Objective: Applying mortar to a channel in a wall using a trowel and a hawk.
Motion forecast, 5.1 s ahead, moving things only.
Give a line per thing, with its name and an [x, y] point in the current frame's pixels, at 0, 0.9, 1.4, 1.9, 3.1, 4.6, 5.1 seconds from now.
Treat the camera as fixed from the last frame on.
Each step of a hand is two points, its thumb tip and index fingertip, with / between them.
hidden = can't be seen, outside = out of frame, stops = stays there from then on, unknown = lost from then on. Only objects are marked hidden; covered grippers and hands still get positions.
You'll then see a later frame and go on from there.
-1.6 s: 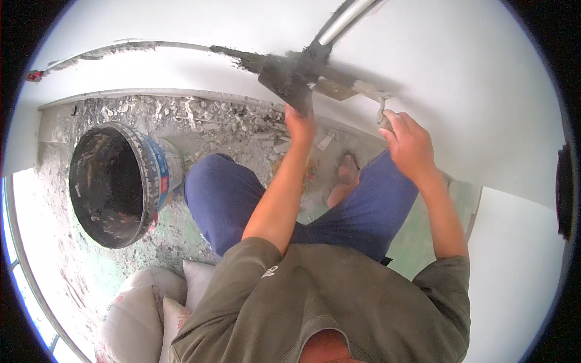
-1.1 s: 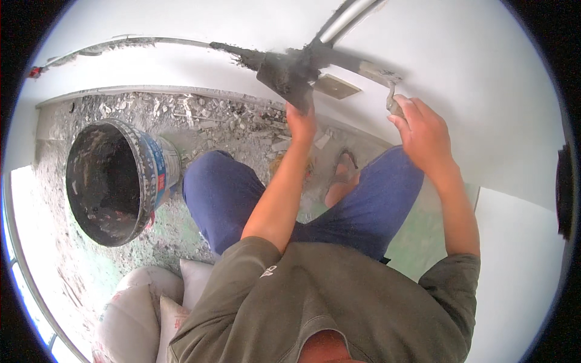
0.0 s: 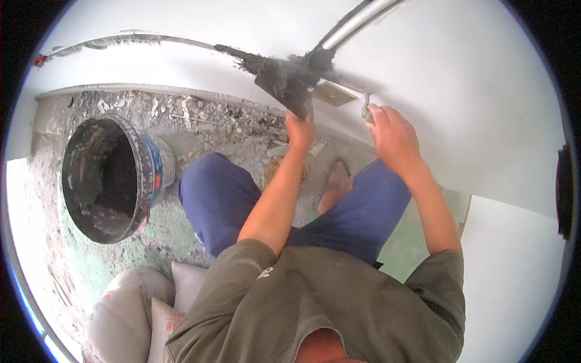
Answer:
wide rectangular mortar hawk with wooden handle: [285, 91] [280, 93] [242, 88] [185, 95] [178, 85] [181, 82] [181, 81]
narrow steel plastering trowel: [340, 85] [333, 88] [340, 93] [335, 83] [331, 82] [356, 85] [343, 89]
left hand: [308, 107]/[302, 105] [307, 106]/[302, 102] [286, 99]/[279, 96] [240, 101]/[231, 97] [233, 94]/[230, 95] [240, 89]/[231, 92] [239, 89]/[228, 94]
right hand: [371, 127]/[372, 109] [366, 130]/[368, 113] [361, 130]/[363, 114] [356, 118]/[362, 105] [349, 120]/[356, 103] [368, 140]/[376, 122] [375, 133]/[381, 116]

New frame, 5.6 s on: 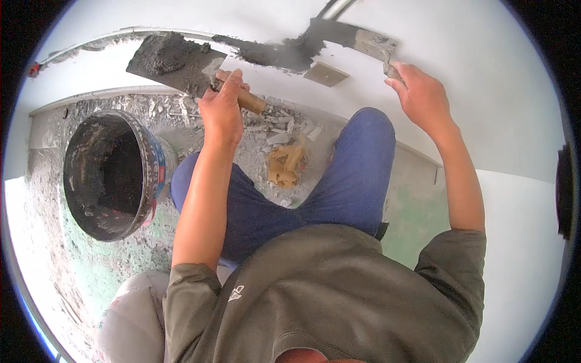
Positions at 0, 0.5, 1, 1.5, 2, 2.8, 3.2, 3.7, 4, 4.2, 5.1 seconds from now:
wide rectangular mortar hawk with wooden handle: [185, 67] [191, 65] [186, 65] [184, 67] [186, 66] [189, 65] [188, 65] [189, 65] [187, 66] [190, 65] [133, 95]
narrow steel plastering trowel: [360, 40] [345, 61] [339, 38] [364, 28] [339, 68] [353, 46] [358, 48] [355, 53] [358, 57] [355, 57] [255, 42]
left hand: [238, 73]/[234, 74] [242, 74]/[241, 75] [238, 73]/[238, 74] [239, 73]/[232, 82] [239, 74]/[238, 76] [237, 73]/[237, 75] [237, 74]/[236, 76] [239, 74]/[238, 77] [236, 75]/[236, 78] [239, 75]/[238, 77] [189, 86]/[185, 94]
right hand: [391, 79]/[394, 65] [378, 99]/[376, 83] [382, 74]/[382, 59] [406, 71]/[407, 55] [369, 97]/[369, 84] [387, 84]/[391, 71] [376, 92]/[380, 80] [380, 98]/[383, 81] [384, 99]/[387, 87] [380, 95]/[385, 83] [218, 52]/[217, 53]

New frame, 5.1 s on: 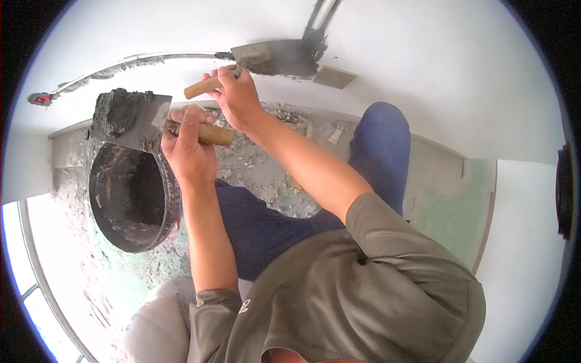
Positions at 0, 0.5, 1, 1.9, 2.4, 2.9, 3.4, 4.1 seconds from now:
wide rectangular mortar hawk with wooden handle: [142, 123] [140, 127] [142, 123] [167, 97] stops
narrow steel plastering trowel: [256, 54] [255, 52] [254, 59] [340, 68] [343, 65] [359, 67] [347, 73] [330, 48]
left hand: [194, 109]/[191, 117] [191, 112]/[186, 123] [197, 111]/[194, 119] [227, 94]/[218, 110] [223, 94]/[214, 109] [223, 95]/[214, 110] [222, 95]/[219, 105] [221, 95]/[221, 98]
right hand: [221, 69]/[221, 69] [222, 65]/[219, 68] [220, 82]/[218, 85] [360, 108]/[369, 97] [368, 98]/[376, 88] [386, 104]/[391, 91] [374, 113]/[379, 99] [364, 82]/[368, 67]

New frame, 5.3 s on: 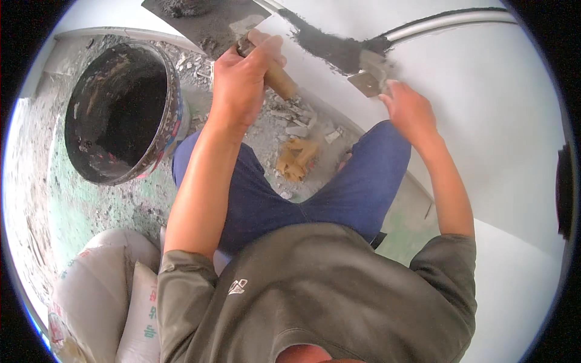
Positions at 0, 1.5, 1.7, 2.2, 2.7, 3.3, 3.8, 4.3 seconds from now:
wide rectangular mortar hawk with wooden handle: [218, 22] [218, 36] [225, 36] [228, 35] [221, 30] [238, 17] [224, 18] [214, 18]
narrow steel plastering trowel: [369, 62] [328, 39] [324, 33] [322, 37] [317, 81] [328, 79] [327, 72] [324, 75]
left hand: [275, 42]/[270, 45] [271, 30]/[272, 42] [278, 29]/[278, 41] [281, 28]/[279, 38] [277, 25]/[273, 32] [297, 22]/[289, 28] [276, 25]/[269, 26] [273, 25]/[264, 25]
right hand: [384, 95]/[391, 83] [354, 56]/[357, 55] [354, 50]/[357, 49] [344, 56]/[353, 53] [321, 110]/[332, 102] [327, 102]/[338, 105] [323, 96]/[335, 97] [322, 96]/[333, 98]

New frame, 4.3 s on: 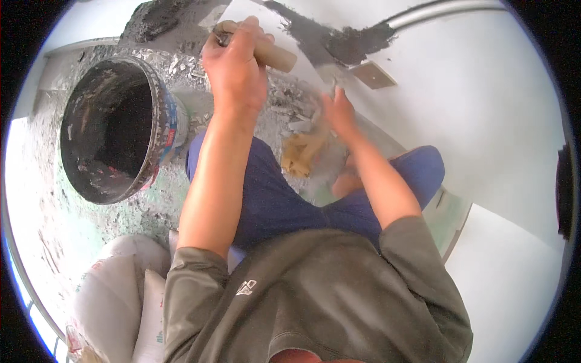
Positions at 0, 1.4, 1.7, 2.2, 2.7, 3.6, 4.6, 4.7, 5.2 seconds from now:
wide rectangular mortar hawk with wooden handle: [185, 25] [243, 13] [246, 11] [245, 11] [249, 11] [247, 10] [237, 12] [250, 12] [244, 9]
narrow steel plastering trowel: [323, 66] [300, 25] [303, 17] [287, 16] [287, 1] [282, 4] [256, 3] outside [282, 2]
left hand: [252, 23]/[243, 23] [284, 35]/[272, 30] [288, 34]/[274, 29] [285, 35]/[273, 31] [290, 37]/[280, 35] [286, 37]/[277, 33] [268, 35]/[263, 34] [285, 37]/[279, 36] [274, 37]/[264, 33]
right hand: [322, 90]/[335, 91] [324, 69]/[327, 54] [320, 58]/[327, 45] [299, 55]/[305, 40] [305, 44]/[311, 29] [299, 47]/[306, 30] [279, 46]/[286, 28] [288, 38]/[297, 23] [296, 47]/[305, 30]

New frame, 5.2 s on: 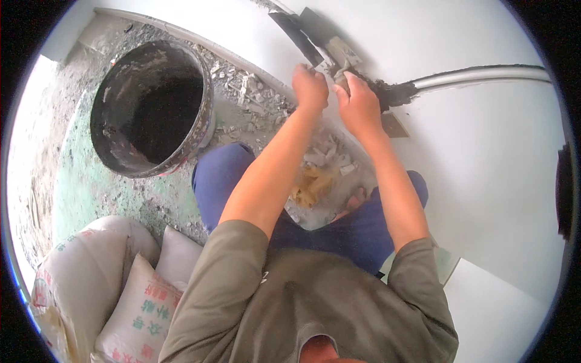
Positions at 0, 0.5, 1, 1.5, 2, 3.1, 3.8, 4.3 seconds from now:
wide rectangular mortar hawk with wooden handle: [298, 40] [286, 43] [265, 32] [242, 28] stops
narrow steel plastering trowel: [333, 44] [331, 61] [343, 69] [320, 56] [336, 73] [324, 73] [312, 53] [327, 76]
left hand: [317, 73]/[309, 67] [308, 73]/[298, 67] [299, 58]/[292, 59] [285, 56]/[279, 51] [289, 50]/[281, 54] [294, 51]/[288, 47] [289, 50]/[286, 50] [295, 47]/[280, 47]
right hand: [335, 87]/[345, 74] [332, 101]/[341, 88] [341, 109]/[350, 99] [320, 89]/[327, 86] [336, 105]/[341, 103] [327, 110]/[336, 101] [316, 82]/[326, 78] [331, 108]/[340, 101]

